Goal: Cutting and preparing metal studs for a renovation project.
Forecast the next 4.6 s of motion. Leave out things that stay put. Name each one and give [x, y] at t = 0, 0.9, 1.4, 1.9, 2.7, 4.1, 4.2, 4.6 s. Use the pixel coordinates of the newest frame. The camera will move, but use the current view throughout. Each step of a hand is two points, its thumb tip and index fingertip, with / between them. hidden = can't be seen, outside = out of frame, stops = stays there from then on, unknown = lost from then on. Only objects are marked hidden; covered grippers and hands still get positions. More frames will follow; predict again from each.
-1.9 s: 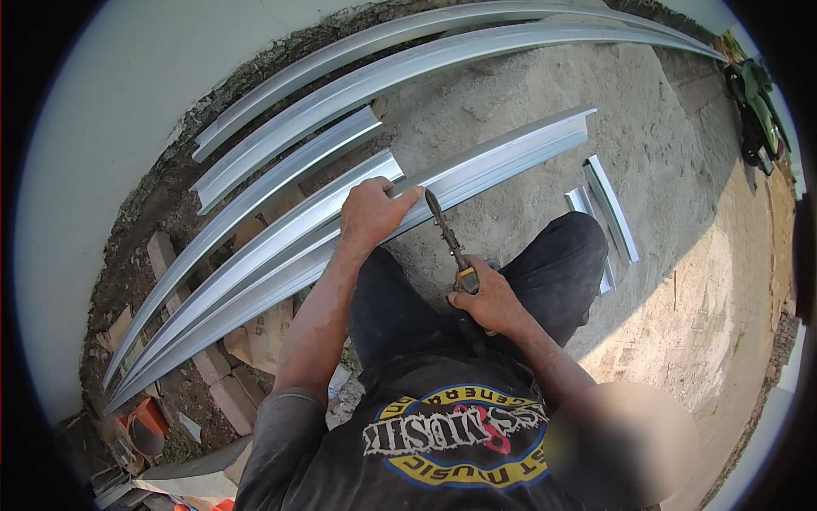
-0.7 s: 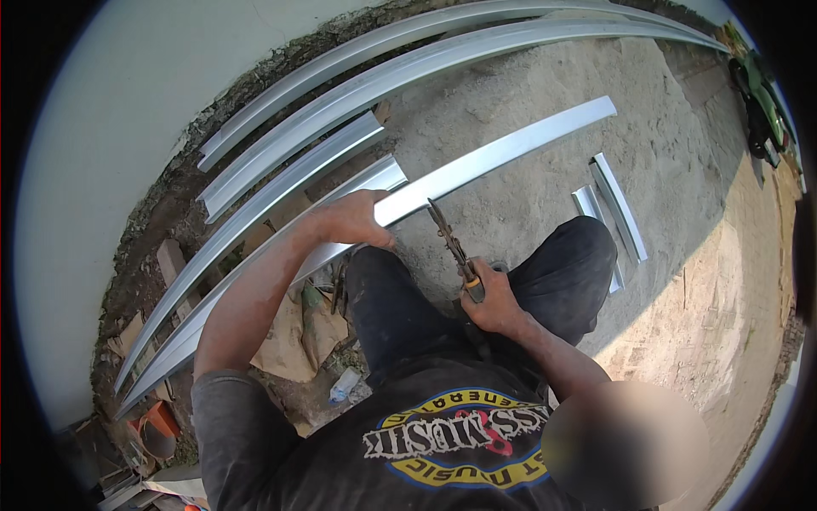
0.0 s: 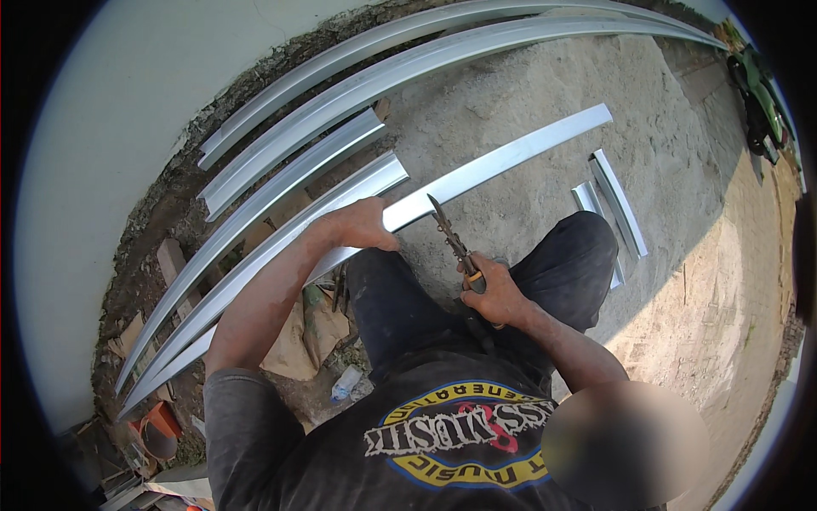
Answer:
tin snips with yellow-black handles: [458, 247] [451, 243] [468, 268] [455, 270] [444, 264] [451, 269] [497, 283] [594, 311]
long metal stud: [357, 233] [358, 233] [349, 229] [360, 228] [363, 234] [348, 239] [351, 232] [302, 239]
left hand: [392, 246]/[381, 216] [379, 247]/[378, 210] [369, 244]/[366, 221] [370, 248]/[371, 224] [372, 250]/[385, 214] [366, 253]/[372, 234] [370, 247]/[373, 226] [352, 236]/[369, 182]
right hand: [465, 293]/[464, 268] [458, 281]/[460, 259] [482, 317]/[475, 274] [464, 307]/[469, 288] [450, 294]/[458, 281] [459, 308]/[461, 296] [515, 329]/[509, 298] [601, 264]/[625, 254]

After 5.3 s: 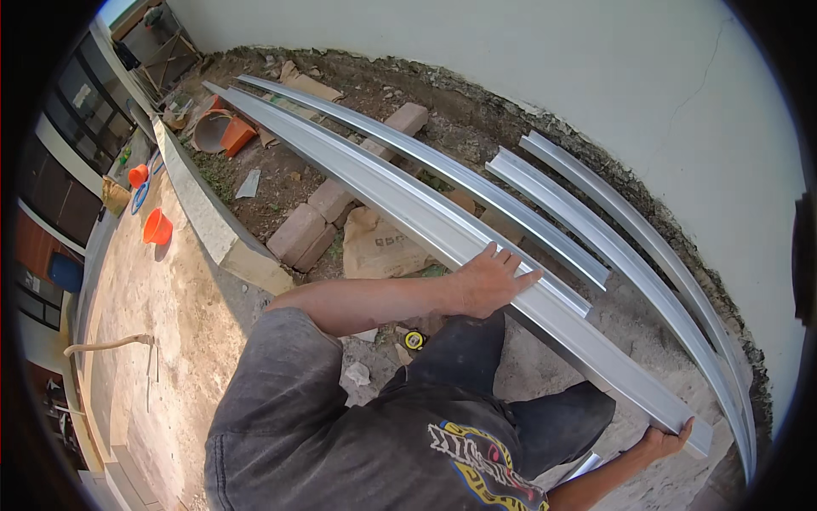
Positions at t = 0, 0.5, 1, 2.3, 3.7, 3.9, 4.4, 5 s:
long metal stud: [460, 243] [453, 252] [525, 288] [465, 278] [473, 289] [488, 299] [500, 313] [516, 358]
short metal stud offcut with holes: [651, 402] [583, 277] [673, 409] [576, 279] [570, 304] [649, 262] [604, 476] [582, 493]
left hand: [496, 296]/[537, 267] [485, 291]/[513, 276] [487, 275]/[525, 261] [465, 291]/[499, 280] [477, 306]/[526, 293] [468, 302]/[515, 293] [486, 312]/[524, 308] [506, 353]/[514, 348]
right hand: [692, 414]/[689, 406] [571, 297]/[596, 236] [690, 408]/[694, 403] [573, 304]/[612, 230] [570, 328]/[593, 253] [650, 320]/[695, 268] [572, 476]/[595, 475] [560, 485]/[580, 485]

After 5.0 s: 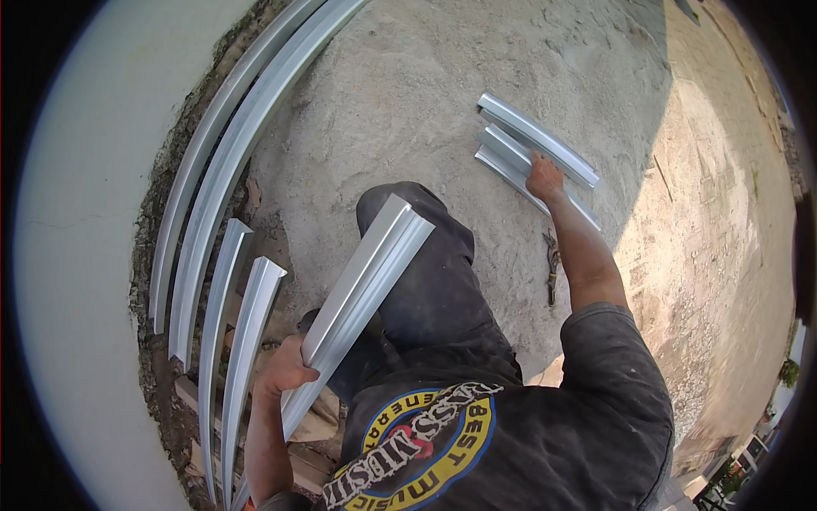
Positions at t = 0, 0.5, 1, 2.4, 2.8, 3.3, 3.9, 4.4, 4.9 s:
long metal stud: [325, 347] [348, 317] [341, 320] [339, 333] [332, 344] [335, 348] [311, 375] stops
short metal stud piece: [513, 176] [527, 183] [528, 183] [537, 177] [500, 109] [498, 184] [370, 292] [375, 274] [376, 273]
left hand: [315, 374]/[317, 347] [340, 330]/[355, 313] [347, 331]/[339, 310] [336, 347]/[327, 329] [336, 355]/[327, 336] [344, 355]/[335, 337] [301, 332]/[318, 332] [306, 337]/[317, 334] [308, 340]/[319, 335]
right hand: [532, 178]/[535, 149] [520, 200]/[531, 177] [531, 207]/[540, 184] [558, 192]/[556, 201] [573, 126]/[549, 129] [556, 189]/[545, 162] [382, 288]/[351, 277] [380, 278]/[352, 265] [385, 276]/[356, 263]

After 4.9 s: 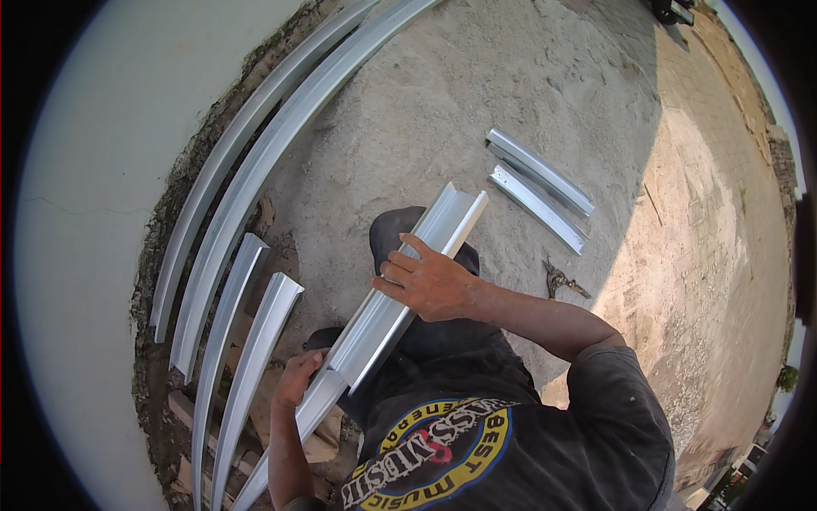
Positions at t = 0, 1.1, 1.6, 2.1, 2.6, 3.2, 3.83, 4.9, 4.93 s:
long metal stud: [322, 390] [325, 394] [331, 381] [322, 381] [329, 385] [325, 394] [342, 361] stops
short metal stud piece: [406, 286] [386, 299] [406, 279] [400, 279] [405, 279] [386, 299] [512, 144] [494, 254] [494, 254]
left hand: [320, 358]/[329, 354] [339, 349]/[341, 339] [333, 355]/[332, 350] [329, 356]/[327, 350] [332, 355]/[332, 347] [338, 348]/[339, 339] [328, 356]/[330, 353] [321, 364]/[325, 375] [321, 365]/[325, 376]
right hand: [404, 294]/[378, 280] [430, 270]/[380, 261] [405, 287]/[382, 271] [389, 288]/[382, 275] [407, 283]/[378, 269] [417, 268]/[379, 261] [527, 181]/[539, 141] [547, 316]/[574, 279] [547, 315]/[575, 279]

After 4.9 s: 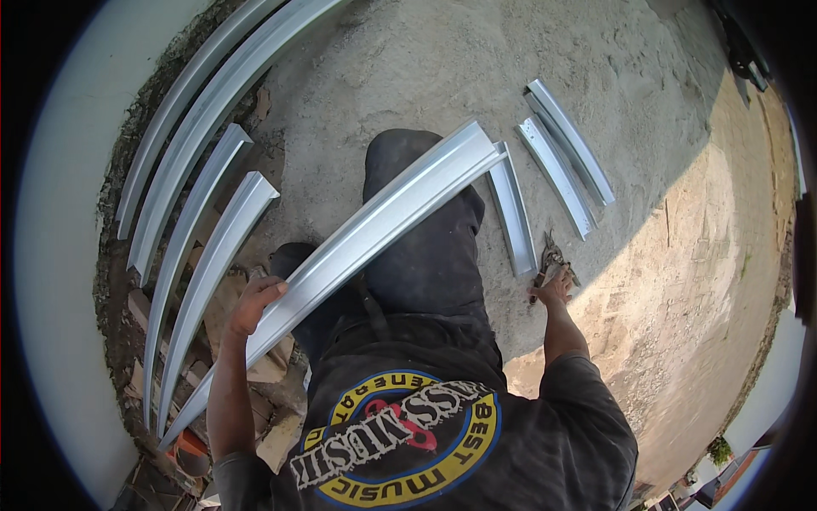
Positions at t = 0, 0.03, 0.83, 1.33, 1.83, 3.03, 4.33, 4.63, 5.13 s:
tin snips with yellow-black handles: [551, 259] [551, 259] [554, 296] [559, 244] [495, 238] [502, 263] [416, 312] [413, 310] [408, 306]
long metal stud: [310, 284] [311, 283] [297, 254] [317, 246] [330, 238] [317, 237] [304, 251] [310, 251] [314, 248]
left hand: [282, 285]/[285, 298] [283, 287]/[285, 299] [278, 251]/[280, 264] [323, 218]/[315, 222] [329, 215]/[323, 220] [317, 207]/[317, 215] stops
right hand: [529, 291]/[567, 264] [529, 290]/[567, 263] [555, 309]/[560, 294] [538, 276]/[553, 247] [515, 270]/[526, 221] [512, 302]/[513, 260] [452, 289]/[449, 267] [452, 289]/[451, 269] [443, 321]/[454, 260]

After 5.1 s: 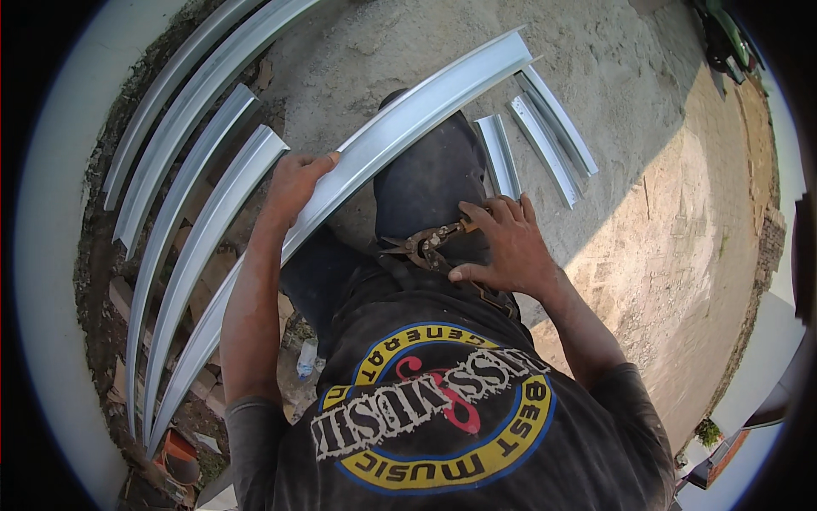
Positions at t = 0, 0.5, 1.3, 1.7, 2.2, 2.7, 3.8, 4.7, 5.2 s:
tin snips with yellow-black handles: [428, 247] [441, 239] [441, 230] [452, 212] [476, 169] [412, 187] [405, 192] stops
long metal stud: [322, 202] [315, 205] [291, 214] [286, 215] [283, 204] [290, 206] [294, 209] stops
left hand: [333, 157]/[324, 173] [337, 156]/[324, 171] [341, 153]/[323, 166] [337, 150]/[321, 164] [333, 142]/[312, 159] [346, 145]/[321, 151] [355, 159]/[328, 157] [334, 220]/[320, 191] [329, 220]/[318, 189]
right hand: [458, 268]/[466, 207] [472, 302]/[469, 208] [474, 284]/[468, 205] [473, 259]/[470, 208] [483, 231]/[474, 180] [438, 247]/[435, 207] [428, 241]/[423, 206] [434, 250]/[424, 211] [427, 242]/[420, 202]

